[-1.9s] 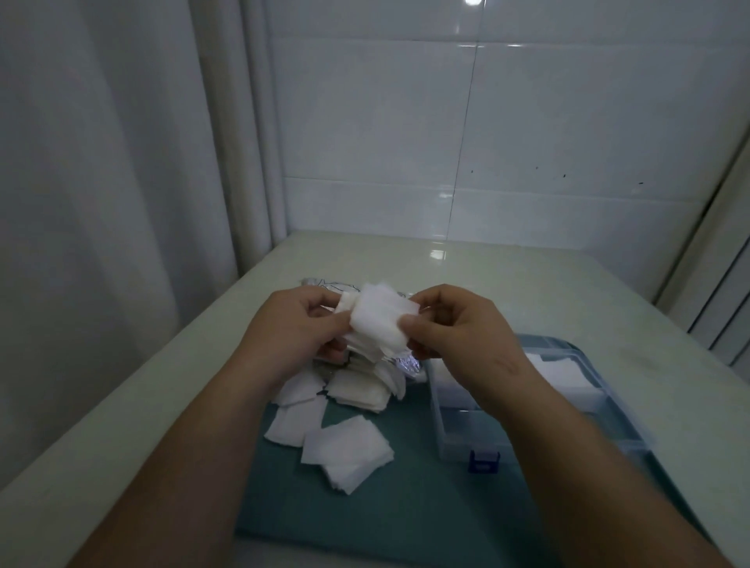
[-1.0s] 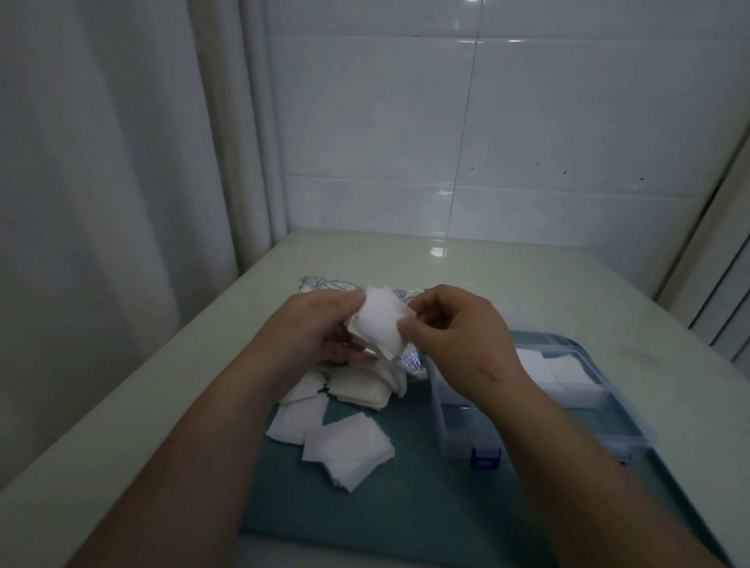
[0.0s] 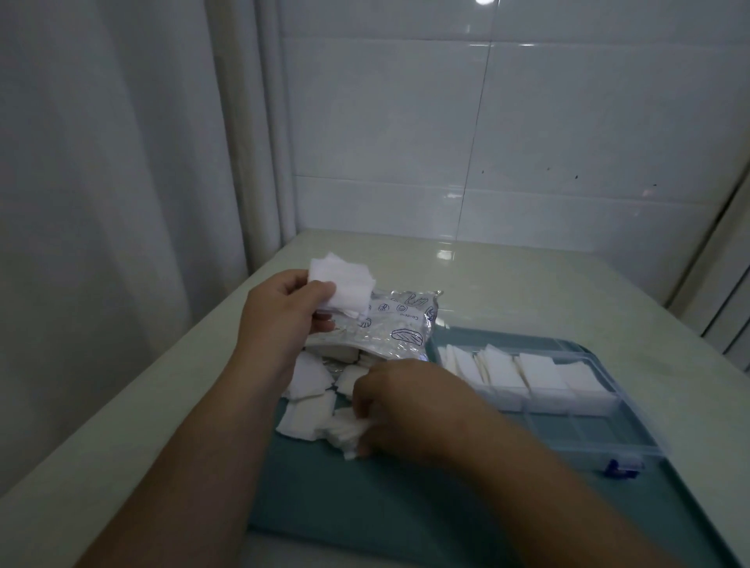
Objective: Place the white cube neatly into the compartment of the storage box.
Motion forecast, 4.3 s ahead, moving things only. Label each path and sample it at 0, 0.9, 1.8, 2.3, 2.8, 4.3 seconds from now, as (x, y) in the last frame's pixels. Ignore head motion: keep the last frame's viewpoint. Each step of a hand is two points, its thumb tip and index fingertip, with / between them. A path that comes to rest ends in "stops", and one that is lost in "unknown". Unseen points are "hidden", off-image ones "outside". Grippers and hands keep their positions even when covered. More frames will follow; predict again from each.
stack of white cotton pads: (342, 286) (347, 290) (350, 301) (392, 317) (400, 312) (485, 392)
white cotton pad: (347, 427) (344, 426) (397, 310) hidden hidden hidden
left hand: (327, 284)/(330, 282) (330, 287)/(335, 283) (342, 297)/(344, 294) (366, 314)/(378, 292) (367, 304)/(375, 293) (471, 382)/(463, 369)
right hand: (356, 437)/(347, 403) (355, 416)/(344, 407) (422, 298)/(412, 313) (428, 303)/(417, 316) (434, 292)/(435, 290) (484, 381)/(494, 374)

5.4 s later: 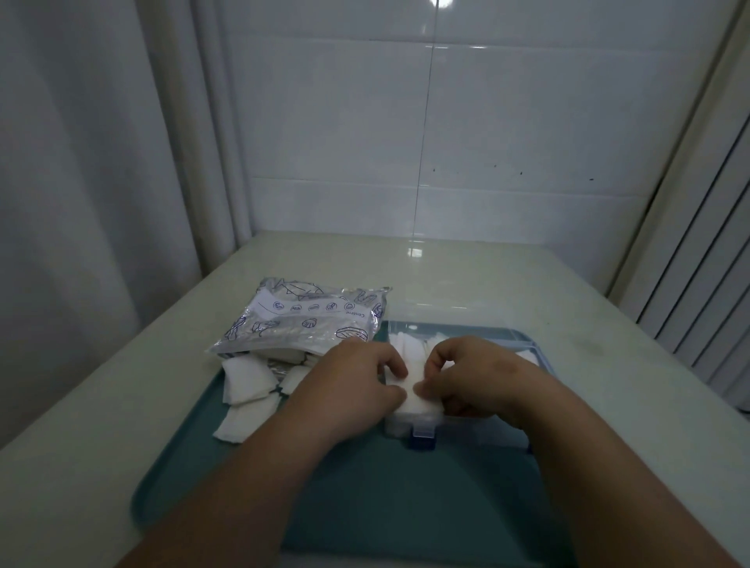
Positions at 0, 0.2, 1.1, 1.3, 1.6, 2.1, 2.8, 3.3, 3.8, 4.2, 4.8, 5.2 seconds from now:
stack of white cotton pads: (416, 395) (412, 393) (409, 392) (411, 393) (413, 395) (412, 394) (407, 393) (396, 392) stops
left hand: (405, 388)/(412, 370) (401, 389)/(409, 368) (402, 390)/(394, 365) (393, 376)/(404, 363) (398, 383)/(405, 369) (392, 386)/(402, 378) (402, 377)/(407, 364) (317, 352)/(321, 349) (235, 379)/(272, 365) (256, 394)/(285, 356) (262, 394)/(280, 378) (250, 371)/(281, 356)
right hand: (416, 388)/(428, 384) (412, 388)/(424, 386) (416, 378)/(430, 375) (421, 381)/(425, 376) (413, 402)/(409, 383) (416, 399)/(414, 380) (424, 390)/(420, 380) (376, 352)/(373, 347) (309, 393)/(297, 365) (319, 394)/(302, 372) (328, 378)/(321, 365) (313, 365)/(305, 339)

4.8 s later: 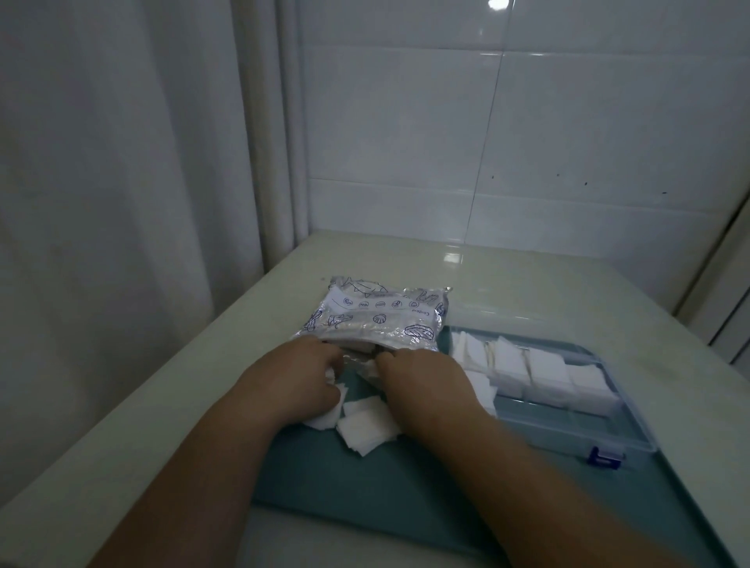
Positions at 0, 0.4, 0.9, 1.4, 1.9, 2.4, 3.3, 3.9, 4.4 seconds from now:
stack of white cotton pads: (369, 371) (374, 363) (369, 367) (379, 355) (429, 330) (485, 308) (472, 320) stops
small bunch of white cotton pads: (330, 376) (330, 373) (330, 369) (330, 364) (364, 331) (435, 318) hidden hidden hidden
left hand: (330, 384)/(345, 370) (320, 361)/(347, 350) (321, 360)/(346, 352) (324, 357)/(347, 350) (344, 329)/(360, 307) (415, 307)/(430, 288) (438, 329)/(443, 311) (445, 332)/(446, 312) (428, 324)/(434, 301)
right hand: (393, 375)/(384, 362) (382, 361)/(376, 336) (382, 378)/(367, 372) (387, 372)/(375, 353) (436, 332)/(435, 316) (490, 317)/(490, 298) (469, 330)/(472, 303) (476, 325)/(478, 300) (477, 338)/(477, 309)

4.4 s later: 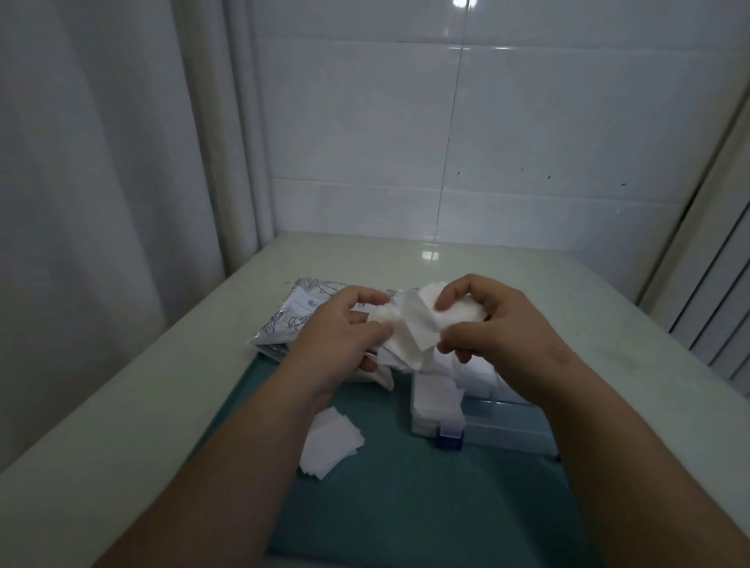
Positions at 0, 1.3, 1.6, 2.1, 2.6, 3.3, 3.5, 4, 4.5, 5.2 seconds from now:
stack of white cotton pads: (424, 322) (416, 319) (413, 328) (426, 330) (433, 363) (430, 369) (431, 363) (439, 362) (442, 335) (499, 388)
left hand: (388, 328)/(394, 303) (388, 322)/(393, 315) (393, 337)/(394, 299) (392, 323)/(404, 288) (411, 323)/(415, 341) (403, 323)/(419, 320) (411, 313)/(423, 325) (420, 324)/(413, 340) (425, 334)/(409, 309) (489, 361)/(466, 353)
right hand: (438, 341)/(437, 310) (429, 311)/(419, 290) (416, 320)/(428, 290) (434, 346)/(444, 307) (419, 383)/(430, 338) (419, 388)/(427, 333) (423, 380)/(429, 336) (422, 386)/(426, 330) (442, 344)/(457, 314) (497, 375)/(494, 370)

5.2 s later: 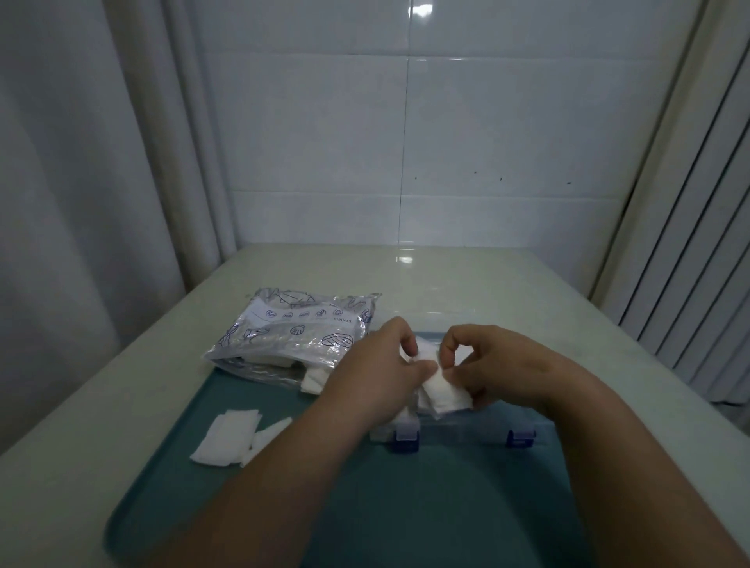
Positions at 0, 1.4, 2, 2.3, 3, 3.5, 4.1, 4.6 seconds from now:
stack of white cotton pads: (442, 384) (437, 406) stops
small bunch of white cotton pads: (226, 437) (226, 437) (226, 437) (226, 437) (226, 439) (228, 425) (319, 320) (326, 339)
stack of white cotton pads: (267, 438) (267, 438) (267, 438) (269, 443) (274, 454) (278, 431) (356, 339) (370, 324)
left hand: (436, 360)/(413, 353) (431, 399)/(422, 382) (432, 405)/(421, 378) (411, 387)/(420, 370) (234, 437)/(269, 411) (240, 423)/(249, 397) (325, 328)/(325, 297) (330, 336)/(333, 315)
right hand: (444, 372)/(441, 368) (436, 405)/(429, 390) (439, 410)/(426, 391) (437, 387)/(427, 379) (282, 446)/(255, 404) (286, 428)/(282, 414) (363, 333)/(367, 322) (380, 321)/(387, 312)

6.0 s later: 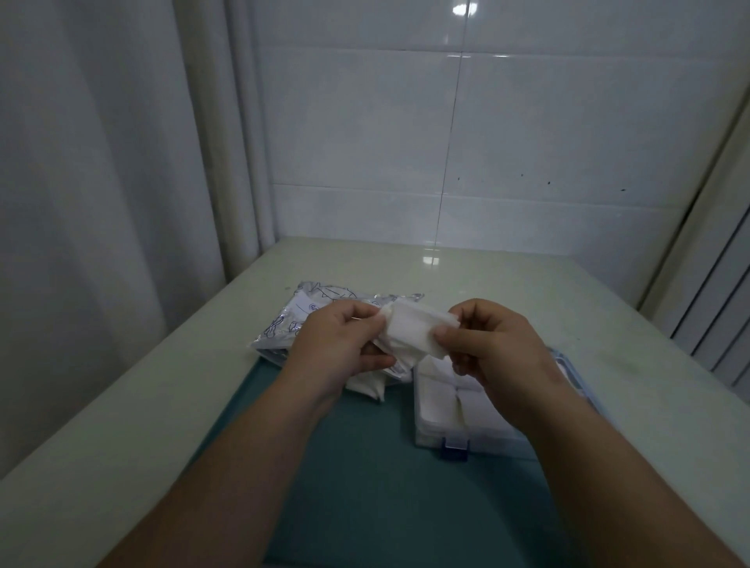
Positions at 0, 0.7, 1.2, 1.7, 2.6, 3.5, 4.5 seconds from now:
stack of white cotton pads: (416, 329) (419, 340) (458, 341) (537, 394) (529, 421) (530, 421) (535, 426)
left hand: (381, 318)/(385, 320) (406, 332)/(403, 319) (446, 324)/(436, 308) (521, 374)/(523, 368) (518, 411)/(511, 399) (519, 411)/(504, 400) (344, 339)/(365, 341)
right hand: (435, 336)/(440, 332) (436, 331)/(447, 325) (471, 341)/(477, 334) (542, 392)/(543, 387) (537, 420)/(534, 404) (542, 426)/(533, 400) (483, 355)/(469, 349)

